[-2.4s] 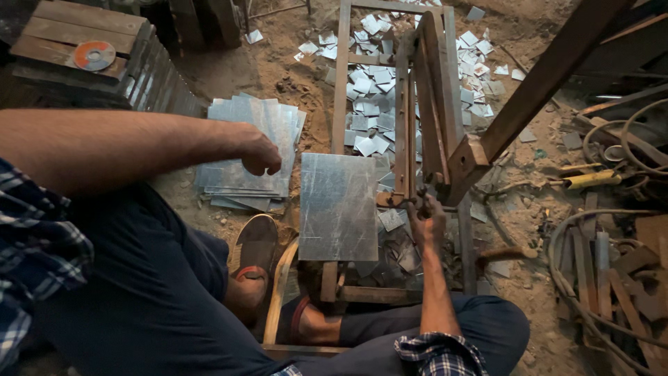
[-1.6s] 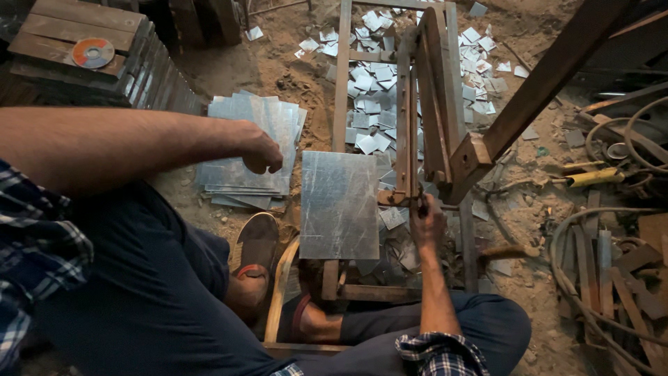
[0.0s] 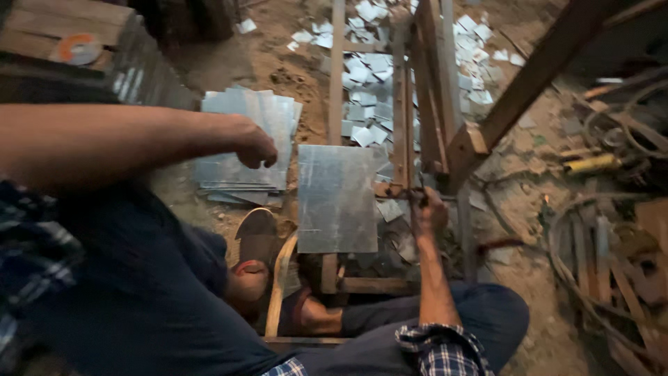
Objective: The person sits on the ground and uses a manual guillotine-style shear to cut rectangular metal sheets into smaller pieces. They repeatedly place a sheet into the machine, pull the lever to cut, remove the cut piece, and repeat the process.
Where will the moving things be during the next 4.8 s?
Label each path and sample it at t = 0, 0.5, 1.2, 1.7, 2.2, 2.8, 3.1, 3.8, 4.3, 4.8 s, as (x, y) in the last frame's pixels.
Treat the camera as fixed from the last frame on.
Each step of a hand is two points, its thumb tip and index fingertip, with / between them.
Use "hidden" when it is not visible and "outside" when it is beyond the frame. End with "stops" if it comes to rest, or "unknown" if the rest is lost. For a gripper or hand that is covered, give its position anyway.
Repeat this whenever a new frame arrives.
small metal wrench: (423, 197) (439, 207) (431, 202) (433, 204) (429, 204) (423, 208) (419, 204) (420, 211) (415, 212) (413, 210)
right hand: (411, 190)/(419, 188) (430, 205)/(438, 199) (426, 203)/(429, 196) (426, 207)/(429, 199) (417, 201)/(422, 194) (417, 198)/(410, 212) (416, 195)/(412, 213) (417, 198)/(409, 215) (414, 203)/(415, 222) (413, 201)/(408, 223)

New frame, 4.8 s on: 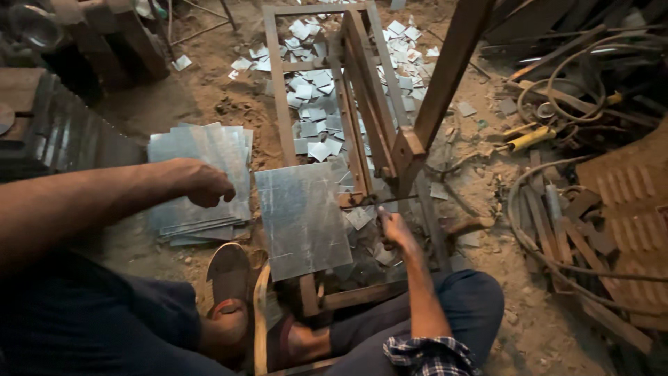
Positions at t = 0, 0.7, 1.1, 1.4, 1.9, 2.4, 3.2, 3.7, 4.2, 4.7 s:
small metal wrench: (381, 212) (383, 208) (382, 207) (383, 209) (380, 211) (382, 213) (396, 210) (387, 208) (378, 212) (378, 212)
left hand: (214, 200)/(229, 202) (218, 203)/(233, 202) (222, 203)/(240, 202) (222, 201)/(238, 202) (219, 202)/(234, 203) (210, 204)/(226, 205) (206, 208)/(215, 209) (212, 206)/(219, 208) stops
right hand: (379, 204)/(379, 226) (387, 208)/(379, 215) (387, 206)/(388, 215) (386, 206)/(386, 217) (377, 210)/(373, 223) (383, 208)/(377, 216) (399, 210)/(398, 215) (389, 204)/(382, 214) (376, 207)/(369, 213) (377, 201)/(370, 210)

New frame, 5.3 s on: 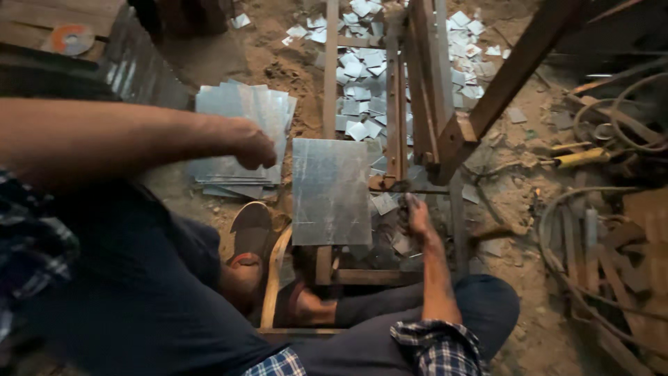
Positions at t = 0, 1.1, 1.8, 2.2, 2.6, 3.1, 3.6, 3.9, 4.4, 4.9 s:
left hand: (256, 167)/(264, 170) (252, 162)/(257, 166) (253, 161)/(258, 166) (255, 163)/(258, 166) (254, 166)/(261, 172) (273, 167)/(279, 171) (273, 165)/(278, 167) (270, 167)/(276, 170) (264, 166)/(270, 172) (268, 165)/(277, 172)
right hand: (406, 185)/(399, 196) (416, 195)/(419, 194) (409, 185)/(403, 199) (410, 188)/(411, 206) (410, 187)/(410, 207) (408, 189)/(406, 207) (401, 190)/(389, 207) (408, 188)/(404, 205) (408, 190)/(406, 203) (410, 184)/(410, 207)

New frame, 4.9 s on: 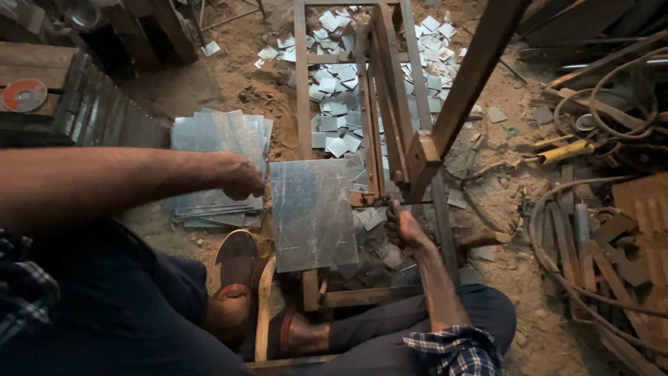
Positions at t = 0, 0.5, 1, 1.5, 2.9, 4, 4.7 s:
small metal wrench: (394, 207) (393, 209) (392, 210) (389, 211) (386, 207) (388, 238) (396, 217)
left hand: (246, 194)/(257, 198) (255, 191)/(265, 189) (318, 188)/(327, 147) (446, 116)/(455, 76) (451, 122)/(442, 116) (460, 129)/(456, 103) (469, 129)/(462, 83)
right hand: (393, 196)/(396, 220) (391, 197)/(391, 219) (387, 197)/(372, 219) (386, 195)/(382, 225) (385, 206)/(376, 198) (373, 232)/(394, 219) (395, 208)/(392, 206)

